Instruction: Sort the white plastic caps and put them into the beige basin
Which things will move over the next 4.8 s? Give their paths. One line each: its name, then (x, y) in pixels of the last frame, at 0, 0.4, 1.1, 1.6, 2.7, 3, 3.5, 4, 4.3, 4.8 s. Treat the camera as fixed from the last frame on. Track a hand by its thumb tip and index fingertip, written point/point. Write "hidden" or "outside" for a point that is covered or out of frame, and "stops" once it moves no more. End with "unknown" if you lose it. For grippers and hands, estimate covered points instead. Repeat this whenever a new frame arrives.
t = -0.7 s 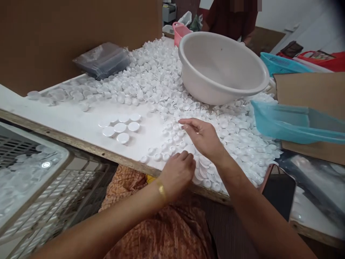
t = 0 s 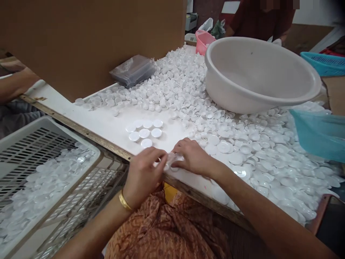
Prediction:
white round plastic cap: (168, 158) (159, 150) (170, 145) (169, 149) (138, 146) stops
white round plastic cap: hidden hidden hidden hidden hidden (153, 151) (167, 150) stops
left hand: (171, 158)/(171, 160) (158, 145)/(159, 148) (168, 152)/(169, 151) (168, 153)/(169, 152) (217, 181)/(214, 180) (153, 157)/(156, 153) (167, 156)/(169, 152) (168, 162)/(173, 154) (164, 162)/(173, 154) (163, 158)/(171, 151)
right hand: (174, 162)/(173, 155) (165, 156)/(167, 152) (168, 146)/(173, 146) (173, 152)/(169, 150) (204, 142)/(197, 136) (168, 166)/(165, 157) (166, 153)/(171, 151) (170, 153)/(172, 149) (166, 153)/(171, 149) (167, 153)/(171, 150)

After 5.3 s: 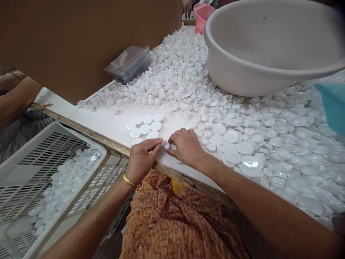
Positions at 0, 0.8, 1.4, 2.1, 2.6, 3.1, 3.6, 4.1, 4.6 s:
white round plastic cap: (165, 145) (169, 145) (168, 145) (156, 142) (152, 152) stops
white round plastic cap: hidden hidden hidden hidden hidden (165, 153) (170, 140) stops
left hand: (162, 146)/(165, 141) (165, 157)/(173, 148) (166, 157)/(172, 149) (161, 160)/(162, 145) (232, 176)/(227, 177) (166, 150)/(168, 147) (171, 138)/(173, 137) (174, 140)/(173, 135) (174, 141)/(169, 139)
right hand: (167, 147)/(172, 145) (168, 148)/(173, 144) (174, 150)/(167, 143) (198, 134)/(189, 121) (214, 138)/(204, 132) (181, 161)/(179, 155) (171, 141)/(175, 140) (176, 148)/(174, 142) (175, 147)/(172, 142)

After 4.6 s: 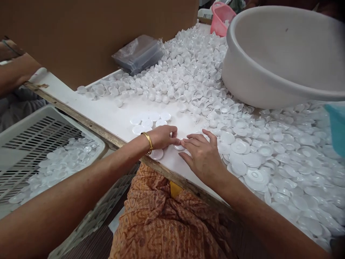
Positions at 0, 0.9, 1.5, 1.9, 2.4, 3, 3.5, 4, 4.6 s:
white round plastic cap: (180, 146) (164, 135) stops
white round plastic cap: hidden hidden (179, 147) (184, 146) (182, 144) (184, 143) (184, 144) (184, 136) (191, 139)
left hand: (180, 144)/(175, 142) (229, 180)/(226, 178) (177, 145)/(180, 145) (180, 142)/(184, 141) (180, 139)/(182, 138) (185, 150)/(186, 144) (184, 153)/(188, 144) (185, 141)/(187, 138) (188, 139)/(189, 138)
right hand: (182, 152)/(179, 146) (224, 150)/(215, 144) (184, 148)/(186, 145) (186, 150)/(188, 143) (189, 149)/(187, 142) (192, 153)/(184, 146) (193, 155)/(184, 144) (196, 149)/(189, 142) (193, 150)/(195, 139)

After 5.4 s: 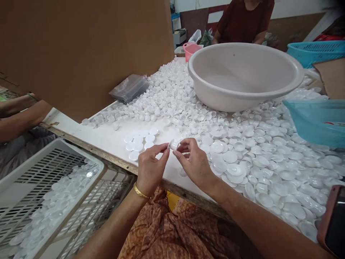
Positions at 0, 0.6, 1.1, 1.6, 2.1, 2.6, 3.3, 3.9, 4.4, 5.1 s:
white round plastic cap: (174, 145) (179, 147) (159, 150) (157, 156) (157, 156) (157, 156) (157, 156) (157, 156) hidden hidden
white round plastic cap: hidden hidden hidden hidden (185, 168) (177, 162) (178, 163) (177, 162) (149, 161) (149, 161)
left hand: (168, 149)/(171, 146) (177, 157)/(181, 148) (161, 152)/(163, 150) (205, 180)/(199, 178) (188, 169)/(186, 171) (174, 165)/(177, 162) (176, 174)/(180, 169) (180, 184)/(178, 167) (218, 190)/(212, 183) (207, 178)/(211, 177)
right hand: (175, 152)/(178, 144) (179, 149)/(183, 154) (180, 147)/(177, 147) (220, 166)/(216, 160) (198, 169)/(193, 162) (176, 166)/(180, 164) (179, 167)/(177, 159) (186, 163)/(178, 154) (213, 142)/(207, 140) (198, 161)/(190, 157)

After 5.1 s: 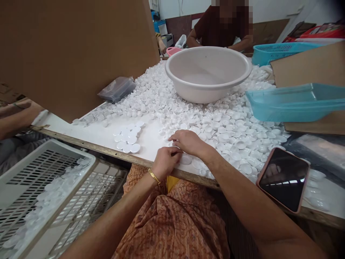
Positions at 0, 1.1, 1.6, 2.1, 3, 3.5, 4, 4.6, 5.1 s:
white round plastic cap: (178, 150) (165, 146) (164, 147) (162, 147) (164, 146) (159, 144) (143, 142) stops
left hand: (180, 154)/(185, 154) (162, 153)/(166, 150) (159, 153)/(165, 148) (157, 146)/(161, 145) (162, 153)/(166, 148) (159, 152)/(160, 144) (188, 166)/(187, 160) (163, 144)/(164, 144) (166, 144)/(164, 144)
right hand: (175, 143)/(169, 141) (164, 149)/(168, 146) (164, 149)/(164, 145) (163, 150)/(159, 138) (165, 147)/(161, 145) (167, 143)/(161, 137) (180, 131)/(176, 129) (165, 150)/(167, 147) (168, 148)/(170, 148)

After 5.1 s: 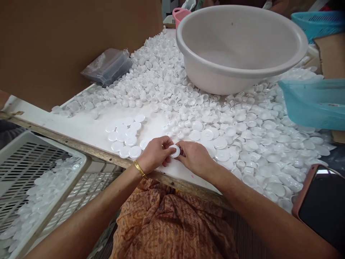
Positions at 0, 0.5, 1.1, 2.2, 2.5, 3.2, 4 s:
white round plastic cap: (174, 151) (173, 151) (148, 153) hidden hidden hidden hidden
white round plastic cap: hidden hidden hidden (168, 148) (176, 147) (179, 148) (180, 145)
left hand: (176, 151)/(173, 150) (177, 149)/(173, 149) (152, 149)/(150, 142) (168, 147)/(170, 143) (175, 147)/(177, 145) (182, 147)/(178, 147) (176, 157)/(181, 148)
right hand: (177, 154)/(179, 154) (179, 158)/(173, 148) (198, 132)/(193, 128) (180, 144)/(178, 139) (178, 152)/(179, 145) (181, 152)/(179, 149) (178, 151)/(176, 143)

